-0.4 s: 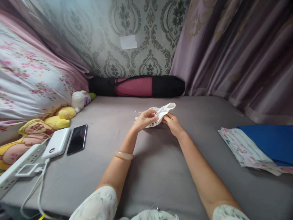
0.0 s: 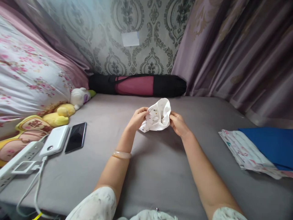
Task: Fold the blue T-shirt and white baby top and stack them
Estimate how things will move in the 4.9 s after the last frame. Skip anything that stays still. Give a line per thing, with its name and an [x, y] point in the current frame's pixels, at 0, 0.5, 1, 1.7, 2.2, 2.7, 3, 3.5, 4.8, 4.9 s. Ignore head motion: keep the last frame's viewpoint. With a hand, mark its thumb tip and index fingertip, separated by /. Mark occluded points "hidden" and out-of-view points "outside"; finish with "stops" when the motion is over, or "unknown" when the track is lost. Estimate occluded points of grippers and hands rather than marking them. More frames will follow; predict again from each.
white printed baby top: [157, 116] [156, 120] [158, 119] [155, 104] [155, 105] [163, 107] [159, 129] [166, 105] [156, 147] [156, 146]
left hand: [150, 113]/[151, 112] [147, 111]/[146, 108] [139, 102]/[138, 101] [128, 81]/[126, 82] unknown
right hand: [166, 116]/[163, 113] [174, 110]/[173, 110] [183, 104]/[181, 104] [191, 81]/[188, 85] [182, 84]/[181, 88] [184, 87]/[184, 91] [186, 96]/[186, 99] [191, 94]/[188, 99] [181, 111]/[181, 114] [173, 117]/[177, 120]

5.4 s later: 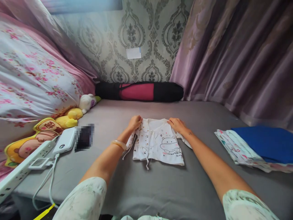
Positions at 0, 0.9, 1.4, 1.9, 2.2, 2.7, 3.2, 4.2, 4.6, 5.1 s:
white printed baby top: [157, 140] [156, 130] [156, 130] [155, 130] [155, 128] [156, 128] [155, 128] [156, 128] [155, 124] [155, 125]
left hand: [141, 119]/[142, 121] [142, 113]/[142, 114] [147, 113]/[147, 114] [145, 112]/[141, 114] [133, 118]/[129, 122] [129, 128]/[124, 129] [119, 116]/[119, 115] [132, 117]/[132, 117] [150, 142]/[147, 136] [148, 137]/[146, 136]
right hand: [168, 121]/[169, 124] [166, 114]/[166, 116] [162, 113]/[162, 114] [164, 112]/[164, 113] [188, 118]/[187, 121] [188, 132]/[192, 135] [195, 121]/[195, 122] [181, 120]/[180, 120] [152, 138]/[153, 134] [155, 133]/[156, 135]

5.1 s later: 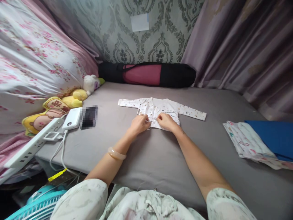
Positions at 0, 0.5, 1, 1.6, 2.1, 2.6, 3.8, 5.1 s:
left hand: [150, 122]/[149, 121] [156, 117]/[154, 120] [160, 126]/[160, 128] [142, 116]/[138, 120] [140, 122]/[138, 126] [137, 123]/[135, 126] [139, 119]/[139, 116] [139, 119]/[137, 122]
right hand: [158, 119]/[158, 121] [159, 111]/[160, 113] [157, 113]/[156, 114] [176, 117]/[178, 122] [175, 129]/[182, 132] [177, 130]/[184, 132] unknown

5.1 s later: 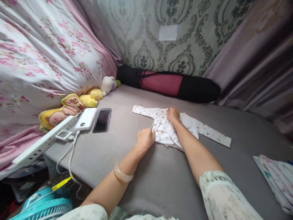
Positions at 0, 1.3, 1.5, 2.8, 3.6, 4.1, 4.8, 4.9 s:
left hand: [153, 132]/[151, 135] [154, 132]/[151, 135] [154, 133]/[151, 135] [165, 130]/[164, 131] [175, 120]/[177, 118] [177, 120]/[182, 119] [193, 131]/[198, 131] [194, 132]/[197, 131]
right hand: [168, 110]/[168, 111] [142, 113]/[143, 108] [143, 109]/[145, 106] [173, 141]/[169, 141] [177, 145]/[170, 141] [181, 142]/[177, 145] [191, 151]/[197, 159] [191, 153]/[197, 161]

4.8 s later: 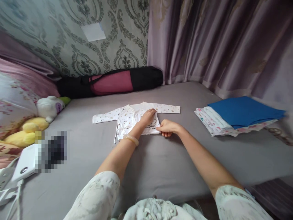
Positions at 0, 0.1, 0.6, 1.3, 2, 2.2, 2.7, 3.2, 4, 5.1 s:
left hand: [153, 114]/[158, 112] [154, 114]/[157, 112] [155, 117]/[152, 112] [145, 123]/[141, 117] unknown
right hand: [155, 130]/[161, 134] [156, 132]/[161, 135] [157, 128]/[162, 132] [145, 116]/[147, 114] [141, 109]/[139, 109] [141, 108]/[140, 107] [140, 107]/[145, 102] [127, 111]/[126, 108] [117, 130]/[117, 122] [126, 121]/[125, 115]

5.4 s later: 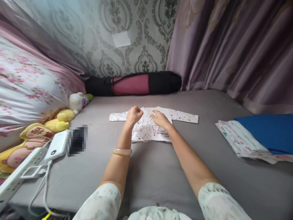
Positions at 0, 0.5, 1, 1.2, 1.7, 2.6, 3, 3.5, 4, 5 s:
left hand: [142, 113]/[142, 113] [149, 116]/[152, 114] [164, 114]/[167, 112] [167, 114]/[170, 112] [171, 118]/[170, 112] [159, 108]/[159, 109] [156, 109]/[150, 104] [152, 112]/[155, 107] [150, 113]/[154, 108] [142, 114]/[141, 112]
right hand: [152, 115]/[152, 110] [190, 112]/[191, 111] [193, 117]/[196, 117] [192, 114]/[192, 115] [194, 105]/[193, 105] [170, 100]/[167, 102] [179, 99]/[171, 102] [165, 111]/[163, 108] [161, 114]/[165, 109] [150, 116]/[153, 111]

